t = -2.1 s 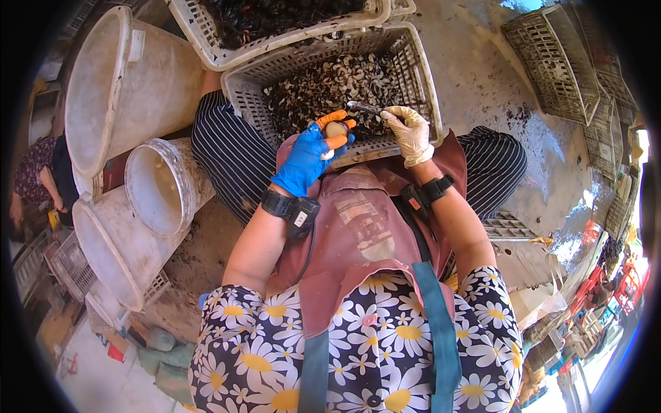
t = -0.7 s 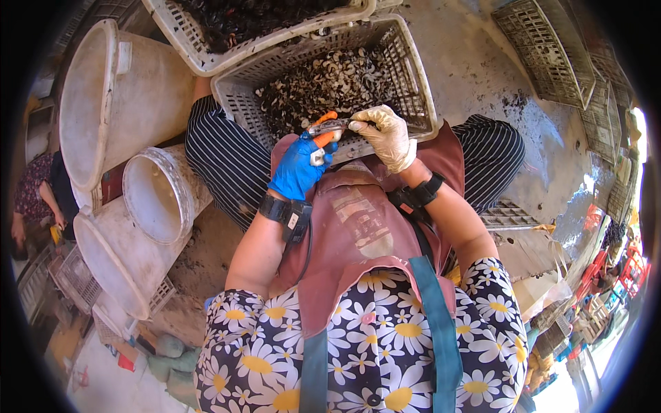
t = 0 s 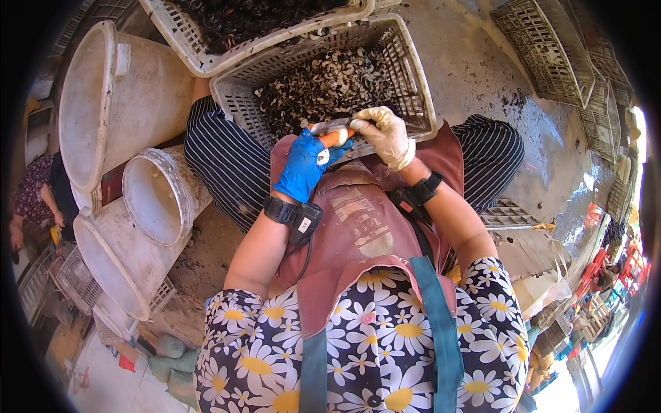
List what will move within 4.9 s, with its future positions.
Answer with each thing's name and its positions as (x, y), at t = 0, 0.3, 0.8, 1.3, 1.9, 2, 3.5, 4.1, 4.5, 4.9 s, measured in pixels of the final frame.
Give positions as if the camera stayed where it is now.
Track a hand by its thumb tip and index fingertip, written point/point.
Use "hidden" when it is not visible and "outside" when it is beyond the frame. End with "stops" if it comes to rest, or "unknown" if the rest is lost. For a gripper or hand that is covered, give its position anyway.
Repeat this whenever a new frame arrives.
small metal peeling knife: (337, 125) (336, 127) (347, 123) (350, 121) (343, 121) (339, 126) stops

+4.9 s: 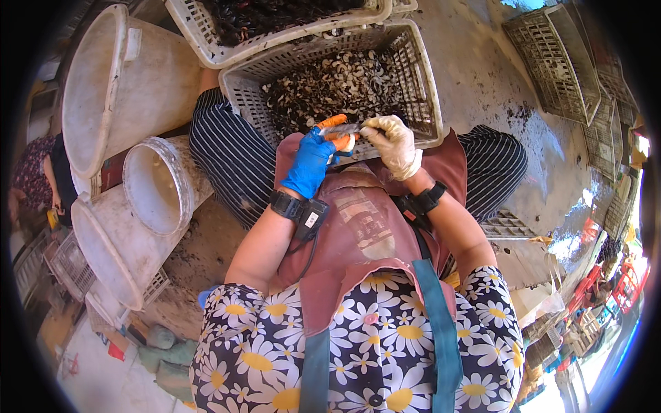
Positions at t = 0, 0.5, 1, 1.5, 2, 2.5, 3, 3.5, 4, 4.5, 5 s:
small metal peeling knife: (348, 129) (369, 118) (382, 109) (377, 104) (372, 84) (365, 71) (371, 67) (379, 49) (386, 32) (386, 17) (400, 14)
water chestnut: (346, 141) (211, 130) (105, 139) hidden hidden hidden hidden hidden hidden hidden hidden
left hand: (344, 139)/(343, 121) (203, 144)/(212, 125) (86, 161)/(99, 120) (181, 48)/(183, 34) (351, 101)/(337, 71) (274, 21)/(268, 10) unknown
right hand: (368, 130)/(371, 125) (384, 120)/(385, 122) (393, 114)/(394, 116) (385, 109)/(385, 118) (382, 94)/(380, 103) (378, 83)/(378, 94) (382, 76)/(380, 89) (371, 77)/(367, 86) (394, 45)/(390, 56) (396, 30)/(395, 44) (404, 28)/(405, 44)

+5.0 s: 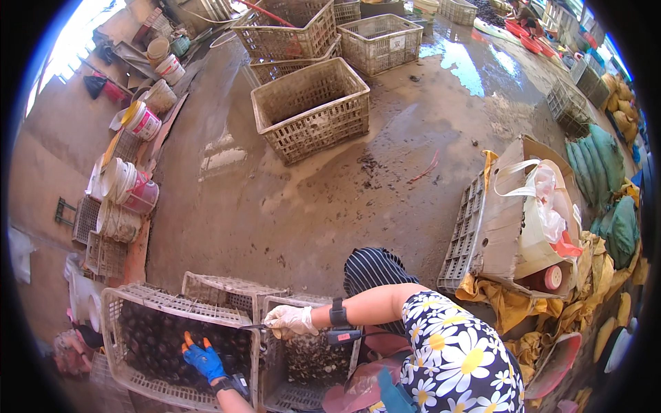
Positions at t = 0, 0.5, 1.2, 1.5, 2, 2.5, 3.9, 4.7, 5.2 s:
small metal peeling knife: (255, 326) (251, 321) (254, 316) (255, 314) (253, 318) (255, 319) (268, 312) (272, 314) (272, 321)
left hand: (205, 342)/(185, 334) (222, 355)/(201, 342) (162, 333)/(141, 329) (166, 344)/(156, 351) (198, 365)/(184, 365) (150, 317)/(132, 311) (256, 340)/(237, 333) (183, 368)/(166, 370) (193, 359)/(176, 358)
right hand: (266, 325)/(276, 330) (261, 320)/(264, 323) (267, 315)/(272, 319) (267, 314)/(272, 319) (263, 317)/(272, 323) (264, 317)/(270, 322) (278, 312)/(283, 316) (279, 313)/(283, 316) (278, 317)/(286, 321)

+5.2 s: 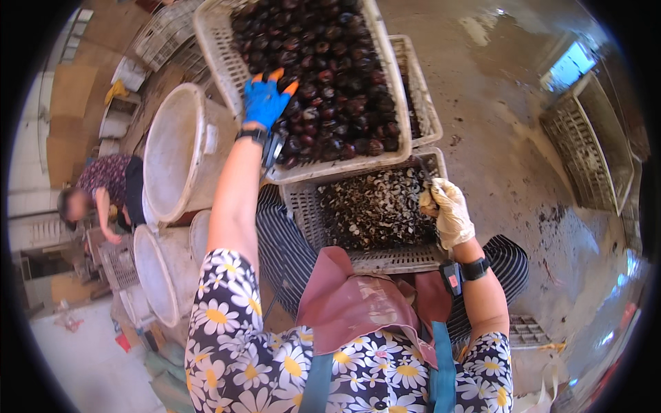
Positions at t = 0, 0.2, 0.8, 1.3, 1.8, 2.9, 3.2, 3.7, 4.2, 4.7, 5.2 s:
small metal peeling knife: (427, 176) (421, 172) (405, 162) (409, 161) (405, 171) (368, 244) (377, 237) (376, 244) (385, 235) stops
water chestnut: hidden hidden hidden hidden (324, 170) (360, 244) (360, 243) (362, 250) (360, 245) (366, 248) (367, 253)
left hand: (298, 85)/(282, 66) (292, 101)/(289, 91) (301, 118)/(284, 102) (294, 107)/(282, 100) (330, 176)/(329, 150) (371, 256)/(371, 232) (367, 254)/(368, 238) (371, 258)/(371, 246) (367, 257)/(365, 239) (372, 258)/(369, 241) (374, 264)/(372, 248)
right hand: (437, 183)/(434, 193) (420, 194)/(415, 195) (414, 175)/(409, 185) (419, 175)/(412, 180) (416, 184)/(413, 186) (381, 251)/(384, 245) (390, 243)/(393, 237) (386, 250)/(389, 243) (396, 245)/(397, 242) stops

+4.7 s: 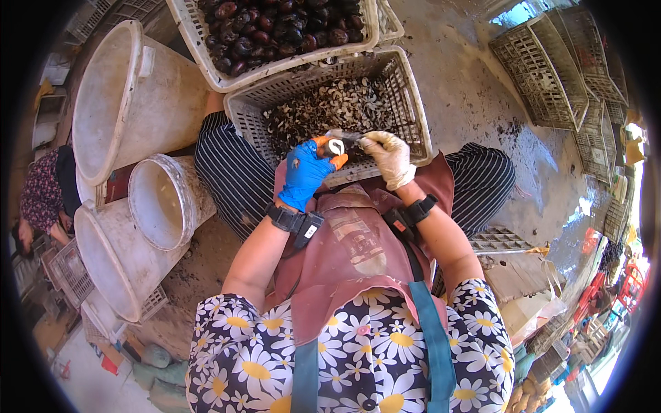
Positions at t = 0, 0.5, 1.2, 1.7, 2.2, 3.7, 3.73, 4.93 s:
small metal peeling knife: (350, 135) (347, 141) (354, 150) (346, 167) (348, 140) (354, 132) (354, 134) (352, 142)
water chestnut: (334, 148) (334, 154) (329, 163) (333, 162) (316, 139) stops
left hand: (342, 159)/(336, 140) (346, 165)/(340, 149) (335, 174)/(336, 154) (336, 183)/(348, 161) (333, 152)/(321, 129) (332, 151)/(329, 126) stops
right hand: (362, 144)/(364, 140) (366, 144)/(367, 141) (376, 145)/(375, 138) (366, 156)/(363, 149) (370, 144)/(373, 134) (369, 139)/(368, 141) (371, 141)/(369, 143) (371, 146)/(373, 143)

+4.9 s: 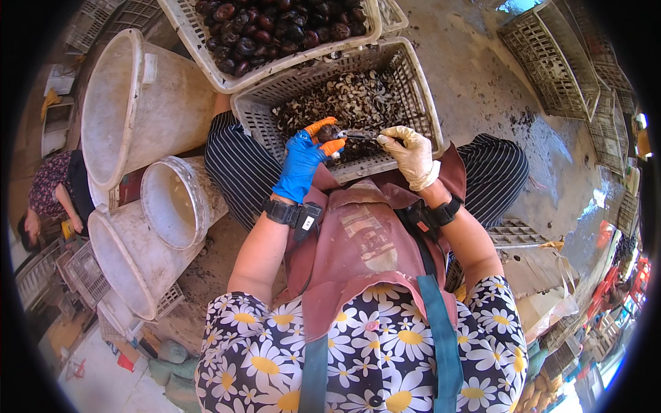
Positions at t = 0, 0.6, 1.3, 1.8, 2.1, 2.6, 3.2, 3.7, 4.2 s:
small metal peeling knife: (362, 135) (350, 140) (347, 133) (358, 127) (372, 121) (363, 129) (368, 132) (349, 129) (355, 129)
left hand: (340, 145)/(336, 122) (333, 151)/(326, 131) (333, 145)/(331, 131) (346, 136)/(346, 117) (347, 137)/(346, 117) (348, 143)/(344, 121) (351, 146)/(348, 123) (342, 139)/(338, 123) (352, 144)/(345, 121)
right hand: (381, 140)/(383, 136) (369, 141)/(370, 139) (362, 140)/(363, 136) (373, 131)/(373, 130) (390, 125)/(390, 123) (383, 135)/(384, 131) (387, 137)/(390, 132) (363, 134)/(364, 134) (373, 134)/(373, 128)

